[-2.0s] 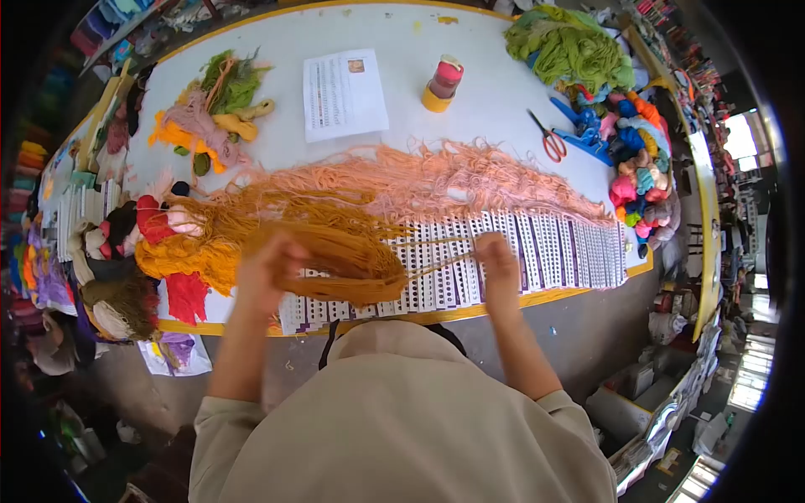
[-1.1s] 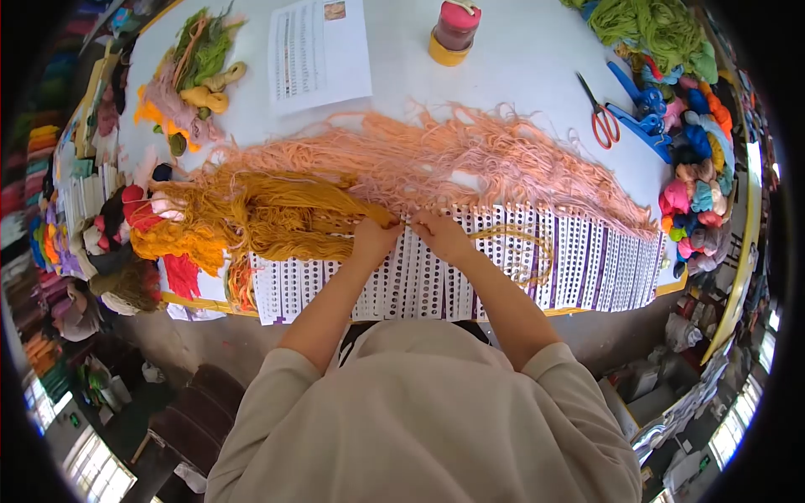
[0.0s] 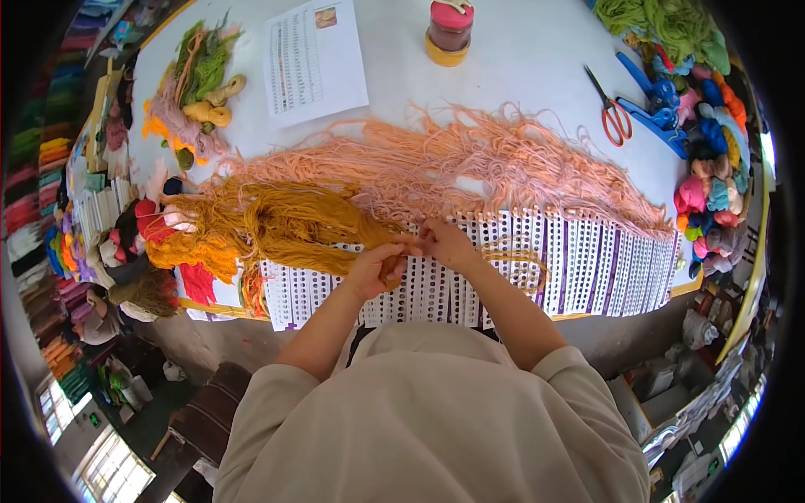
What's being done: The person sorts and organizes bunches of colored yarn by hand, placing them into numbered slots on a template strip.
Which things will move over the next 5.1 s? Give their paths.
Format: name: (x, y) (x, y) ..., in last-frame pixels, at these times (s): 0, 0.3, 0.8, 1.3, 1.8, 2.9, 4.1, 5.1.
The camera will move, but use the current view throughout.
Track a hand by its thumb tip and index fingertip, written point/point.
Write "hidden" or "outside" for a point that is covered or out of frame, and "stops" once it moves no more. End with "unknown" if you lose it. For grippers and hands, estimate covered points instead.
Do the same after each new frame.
mustard yarn bundle: (314, 228) (316, 229) (247, 245) (254, 337) (250, 368) (291, 310) (293, 250) (340, 237)
mustard yarn strand: (513, 255) (506, 263) (349, 238) hidden hidden hidden hidden hidden
left hand: (401, 245)/(408, 242) (388, 241)/(386, 247) (269, 243)/(292, 239) (298, 354)/(326, 337) (301, 394)/(320, 382) (364, 335)/(379, 321) (294, 245)/(306, 234) (424, 232)/(423, 234)
right hand: (420, 245)/(425, 237) (417, 249)/(423, 238) (409, 248)/(419, 236) (330, 365)/(330, 359) (329, 401)/(324, 393) (377, 348)/(377, 346) (587, 242)/(588, 235) (433, 231)/(433, 219)

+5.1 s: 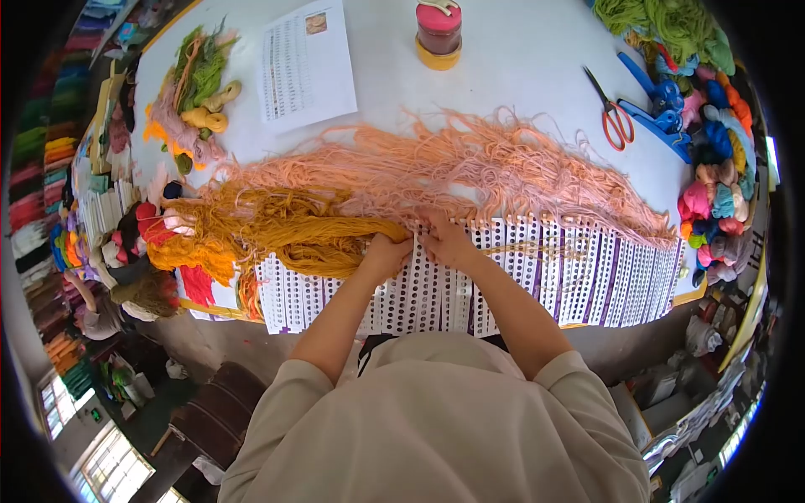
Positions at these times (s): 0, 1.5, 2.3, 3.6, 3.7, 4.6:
mustard yarn bundle: (330, 244) (299, 249) (284, 309) (251, 368) (254, 367) (265, 358)
left hand: (413, 240)/(413, 241) (226, 231)/(239, 241) (300, 324)/(345, 295) (270, 384)/(313, 372) (272, 386)/(317, 372) (321, 392)/(338, 374)
right hand: (423, 239)/(424, 226) (413, 226)/(419, 231) (351, 336)/(351, 325) (330, 400)/(328, 396) (322, 397)/(322, 392) (344, 396)/(340, 390)

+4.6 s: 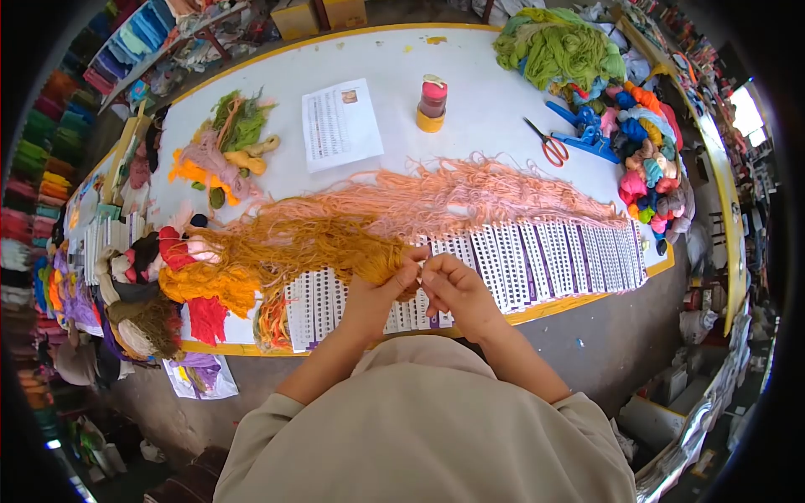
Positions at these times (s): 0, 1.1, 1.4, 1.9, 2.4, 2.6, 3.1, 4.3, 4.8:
mustard yarn bundle: (358, 254) (352, 254) (359, 247) (356, 246) (366, 235) (360, 250) (327, 238) (356, 280) (361, 280)
mustard yarn strand: hidden (512, 243) (510, 239) (503, 243) (501, 240) (502, 244) (384, 237) hidden hidden
left hand: (411, 269)/(420, 259) (420, 258)/(416, 265) (425, 251)/(425, 257) (399, 253)/(403, 258) (421, 240)/(425, 244) (429, 260)/(428, 259) (276, 220)/(284, 227) (396, 286)/(410, 270) (402, 290)/(411, 279)
right hand: (428, 276)/(422, 278) (434, 242)/(434, 242) (433, 245)/(434, 245) (430, 251)/(431, 249) (429, 250)/(430, 248) (427, 249)/(428, 251) (432, 257)/(436, 247) (418, 294)/(415, 291) (425, 294)/(419, 294)

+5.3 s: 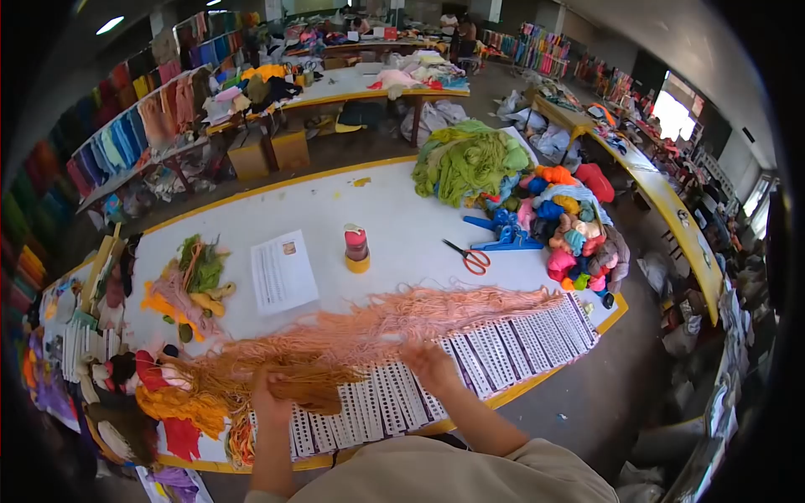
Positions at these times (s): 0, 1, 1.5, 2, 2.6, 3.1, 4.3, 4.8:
mustard yarn bundle: (302, 384) (317, 376) (317, 376) (331, 369) (286, 364) (327, 391) (383, 375) (386, 376)
left hand: (257, 366)/(265, 372) (375, 370)/(375, 372) (375, 371)/(375, 372) (382, 372)/(385, 369) (246, 357)/(238, 353) (386, 406)/(388, 407) (386, 399)/(391, 403) (402, 405)/(410, 410)
right hand: (427, 344)/(420, 347) (380, 363)/(380, 364) (380, 363)/(375, 356) (384, 363)/(377, 354) (379, 368)/(380, 364) (449, 386)/(450, 364) (586, 312)/(592, 302) (583, 315)/(591, 304)

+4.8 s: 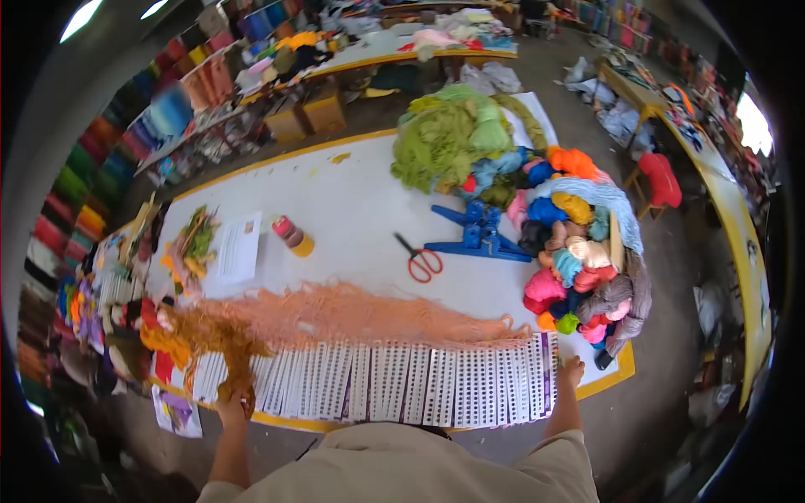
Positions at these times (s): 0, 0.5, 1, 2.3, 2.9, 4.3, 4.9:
mustard yarn bundle: (234, 362) (228, 366) (213, 371) (159, 348) (154, 341) (158, 341) (162, 341)
pale green fruit piece: (572, 361) (340, 489) hidden hidden hidden hidden hidden
left hand: (239, 390)/(244, 397) (239, 375)/(242, 377) (207, 376)/(211, 377) (157, 347)/(177, 341) (154, 340)/(167, 344) (158, 339)/(169, 343) (166, 345)/(175, 343)
right hand: (559, 368)/(577, 356) outside/(334, 451) unknown

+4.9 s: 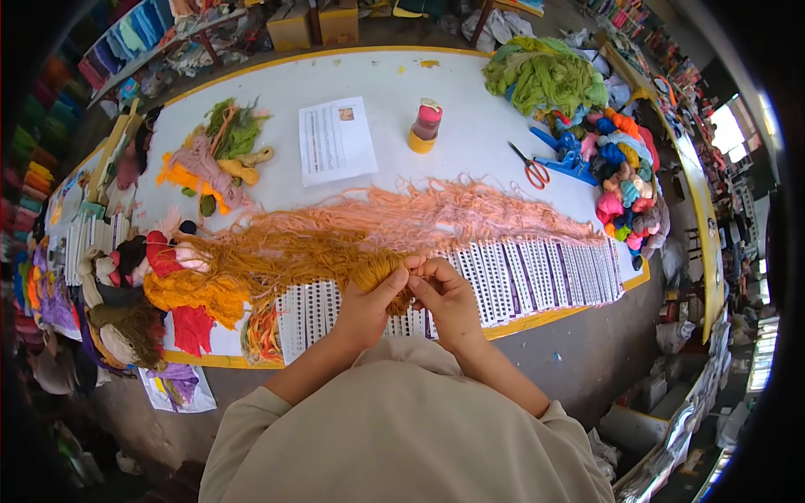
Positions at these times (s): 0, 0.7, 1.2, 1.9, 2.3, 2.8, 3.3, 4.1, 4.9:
mustard yarn bundle: (362, 268) (362, 272) (363, 271) (358, 269) (355, 271) (353, 268) (357, 266) (297, 273) (354, 252)
left hand: (398, 268)/(415, 260) (398, 273)/(414, 266) (400, 273)/(411, 269) (397, 272)/(406, 270) (394, 274)/(401, 271) (391, 270)/(400, 268) (401, 269)/(412, 262) (176, 268)/(181, 266) (427, 260)/(427, 265)
right hand: (414, 279)/(413, 274) (413, 282)/(411, 275) (423, 272)/(418, 277) (413, 282)/(412, 279) (408, 282)/(408, 279) (415, 276)/(411, 279) (424, 273)/(418, 275) (601, 261)/(600, 259) (433, 263)/(435, 262)

